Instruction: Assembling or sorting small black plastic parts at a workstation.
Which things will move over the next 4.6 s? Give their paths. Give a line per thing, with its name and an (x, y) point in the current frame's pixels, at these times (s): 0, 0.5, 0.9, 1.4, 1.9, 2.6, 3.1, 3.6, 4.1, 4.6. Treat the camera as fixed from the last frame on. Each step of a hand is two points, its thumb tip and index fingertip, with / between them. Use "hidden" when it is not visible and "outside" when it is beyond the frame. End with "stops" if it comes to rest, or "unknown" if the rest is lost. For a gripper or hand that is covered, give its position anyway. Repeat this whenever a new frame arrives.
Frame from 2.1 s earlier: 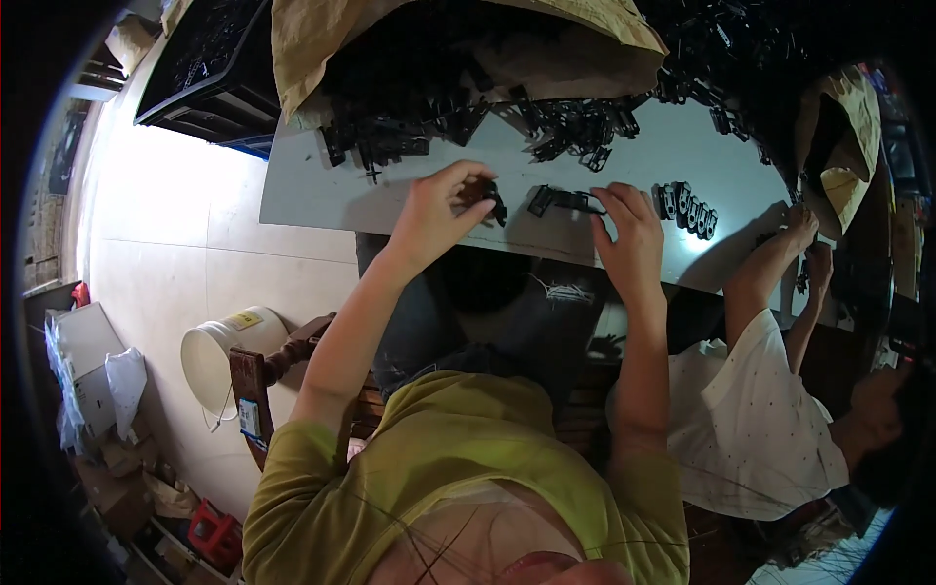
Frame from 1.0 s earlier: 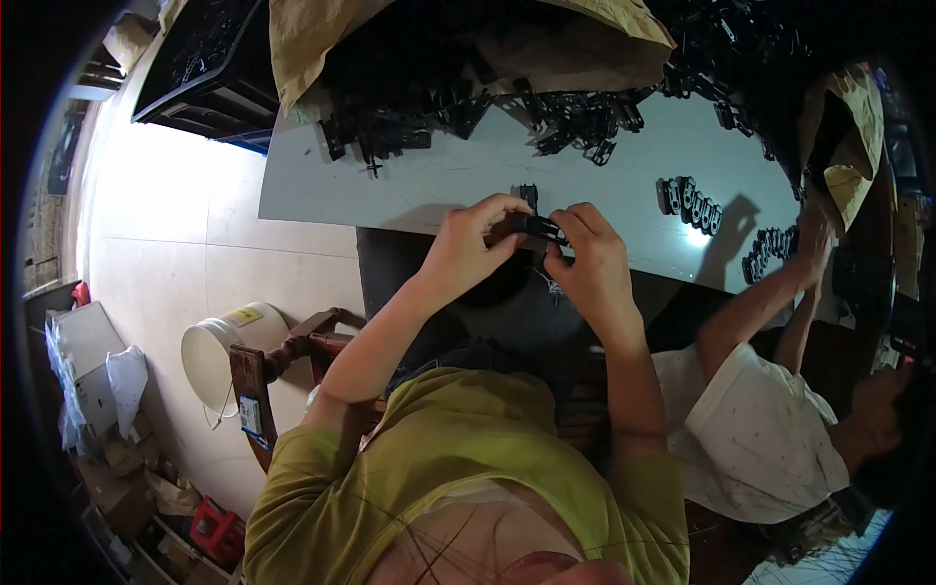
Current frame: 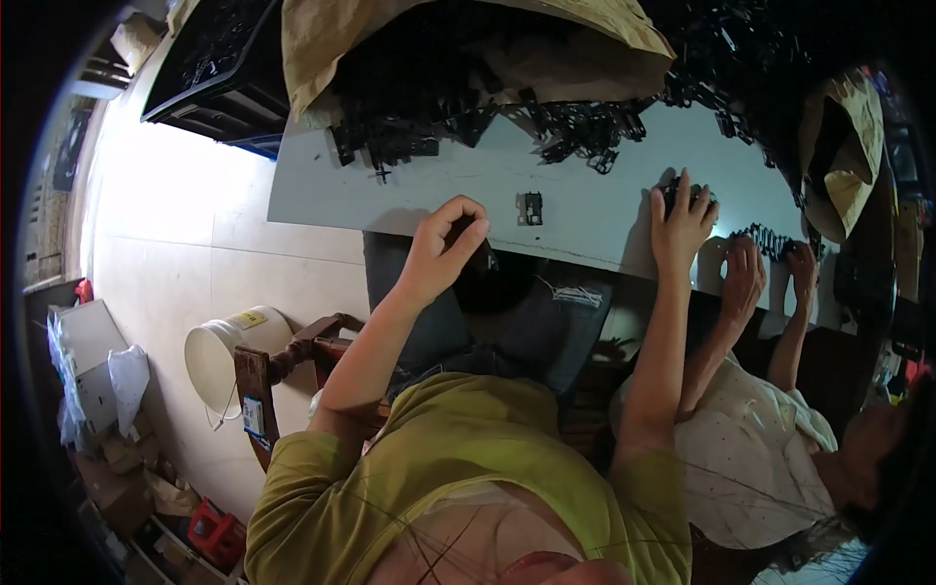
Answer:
black slotted plastic clip: (663, 199) (571, 219) (571, 227) (533, 246) (538, 289) hidden hidden hidden hidden hidden
black slotted plastic clip: (621, 201) (581, 201) (578, 196) (578, 196) (578, 196) (571, 215) (534, 243) (540, 262) hidden hidden
black slotted plastic clip: (640, 204) (600, 200) (596, 202) (596, 202) (596, 202) (596, 202) (596, 202) (596, 202) (592, 210) (560, 211)
black slotted plastic clip: (655, 204) (614, 194) (605, 188) stops
black slotted plastic clip: (660, 196) (622, 178) stops
black plastic lever piece: hidden hidden (489, 182) (505, 239) (493, 275) hidden hidden hidden hidden hidden
black plastic lever piece: hidden hidden hidden hidden hidden (443, 178) (510, 229) (511, 244) hidden hidden
left hand: (482, 220)/(485, 218) (482, 141)/(474, 125) (487, 187)/(487, 167) (507, 247)/(524, 213) (504, 282)/(513, 263) (457, 187)/(452, 152) (506, 218)/(513, 210) (518, 253)/(521, 233) (470, 127)/(482, 100) (492, 172)/(506, 156)
right hand: (651, 192)/(683, 173) (590, 224)/(601, 196) (574, 240)/(586, 217) (546, 256)/(545, 225) (521, 295)/(534, 277) (572, 222)/(585, 201) (534, 251)/(537, 220) (526, 275)/(539, 259) (590, 214)/(602, 201) (564, 224)/(570, 192)

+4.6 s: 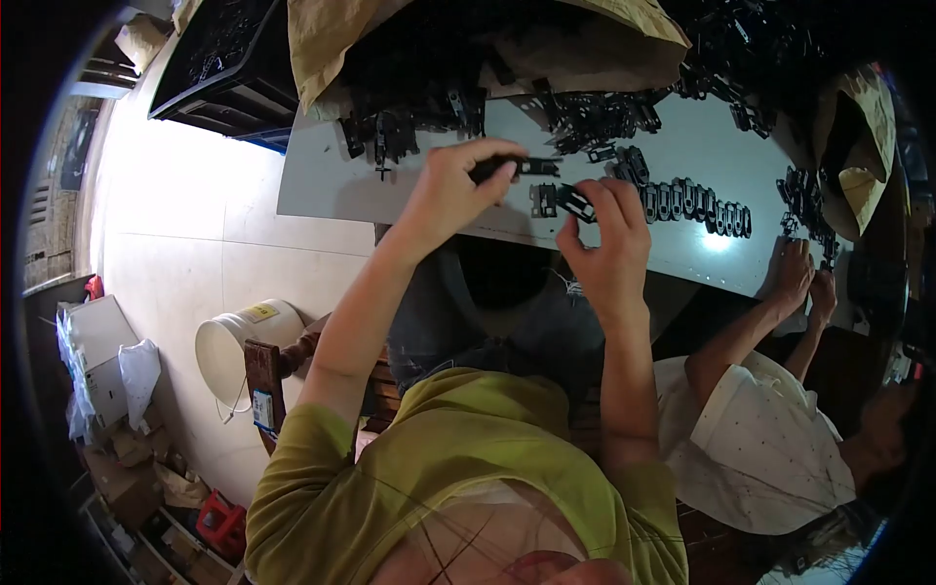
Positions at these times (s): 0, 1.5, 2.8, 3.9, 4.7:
black slotted plastic clip: (620, 174) (599, 209) (557, 269) hidden hidden
black slotted plastic clip: (633, 164) (633, 164) (633, 164) (603, 201) (602, 215)
left hand: (506, 164)/(520, 148) (474, 110)/(480, 83) (534, 273)/(533, 242) (384, 138)/(376, 118) (386, 133)/(376, 109)
right hand: (579, 217)/(585, 185) (596, 217)/(612, 197) (555, 283)/(564, 278) (603, 208)/(619, 188) (603, 222)/(615, 204)

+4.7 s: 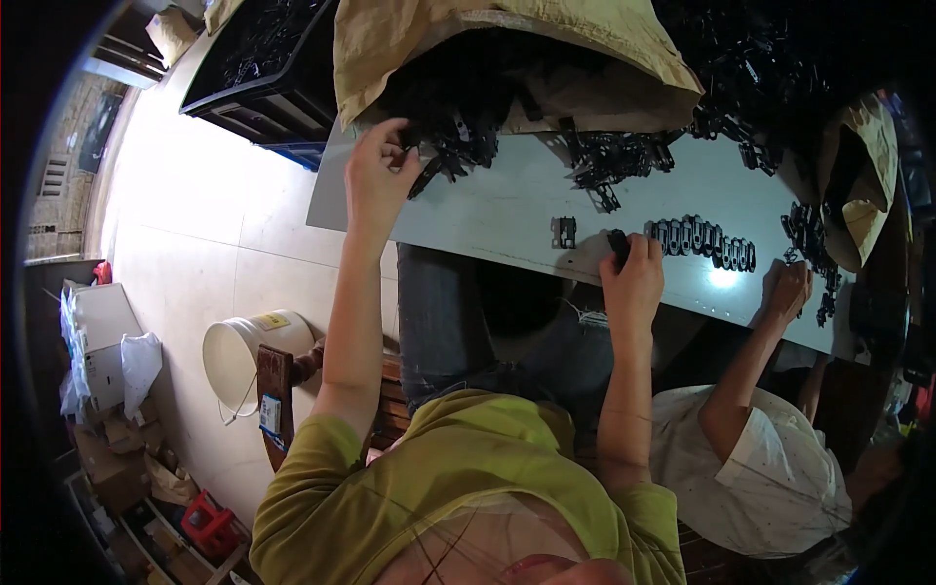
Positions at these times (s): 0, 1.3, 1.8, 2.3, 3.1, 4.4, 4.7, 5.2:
black slotted plastic clip: (619, 247) (567, 298) (561, 299) (560, 309) hidden hidden hidden hidden
black plastic lever piece: (408, 143) (530, 281) (531, 282) (538, 289) (549, 145) hidden hidden hidden
black plastic lever piece: (426, 175) (530, 249) (530, 249) (530, 249) (530, 249) (528, 245) (525, 253) (534, 275)
black slotted plastic clip: (660, 238) (660, 238) (660, 238) (660, 238) (637, 251) hidden hidden hidden
black slotted plastic clip: hidden hidden hidden hidden (669, 237) (663, 236) (634, 254) (572, 279)
left hand: (420, 157)/(413, 132) (535, 292)/(542, 272) (534, 285)/(540, 271) (545, 290)/(547, 280) (555, 143)/(547, 121) (516, 258)/(522, 230) (513, 263)/(521, 240) (541, 286)/(551, 260)
right hand: (618, 255)/(630, 238) (564, 314)/(568, 304) (548, 314)/(548, 307) (551, 316)/(553, 311) (627, 258)/(639, 239) (657, 244)/(670, 240) (634, 259)/(642, 241) (567, 295)/(569, 268)

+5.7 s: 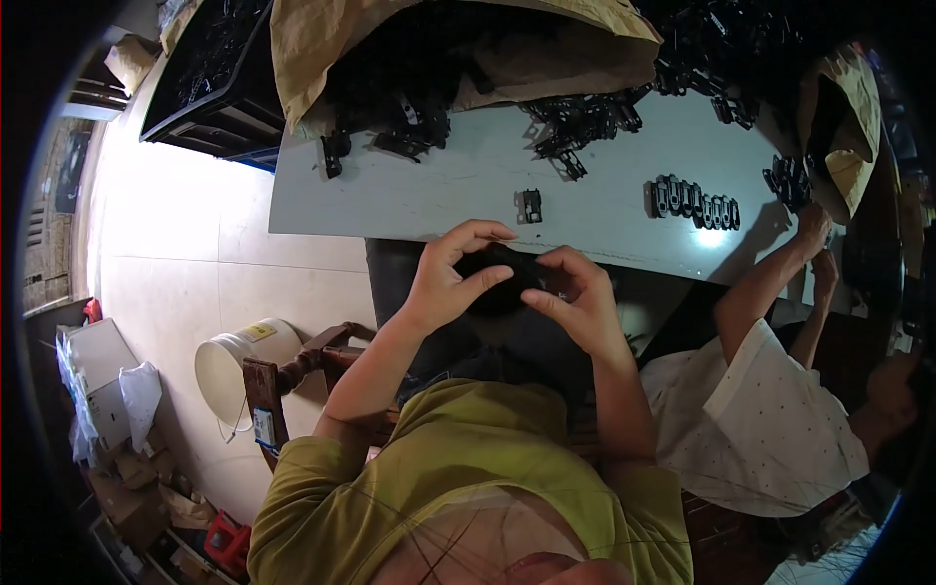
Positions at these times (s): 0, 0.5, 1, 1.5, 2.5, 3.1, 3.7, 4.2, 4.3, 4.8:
small black plastic bracket: (529, 206) (529, 206) (529, 206) hidden hidden (557, 201) stops
black plastic lever piece: (494, 260) (370, 221) hidden hidden hidden hidden hidden hidden hidden hidden
black plastic lever piece: (335, 152) (335, 152) (312, 175) (432, 214) (469, 251) hidden hidden hidden hidden hidden
black slotted plastic clip: hidden hidden (612, 217) (541, 210) (519, 262) hidden hidden hidden hidden hidden
black plastic frame piece: hidden hidden hidden hidden hidden hidden (574, 134) (558, 184) (569, 183) (545, 172)
left hand: (511, 274)/(508, 242) (393, 209)/(386, 200) (314, 181)/(305, 166) (437, 209)/(437, 196) (491, 264)/(492, 232) (398, 167)/(396, 142) (468, 162)/(473, 137) (547, 172)/(547, 167) (552, 172)/(551, 165) (535, 163)/(532, 156)
right hand: (523, 294)/(538, 280) (636, 123)/(638, 105) (605, 216)/(620, 206) (535, 216)/(558, 214) (508, 276)/(527, 261) (551, 199)/(559, 185) (567, 143)/(561, 121) (569, 184)/(579, 178) (580, 181)/(583, 179) (594, 175)/(599, 176)

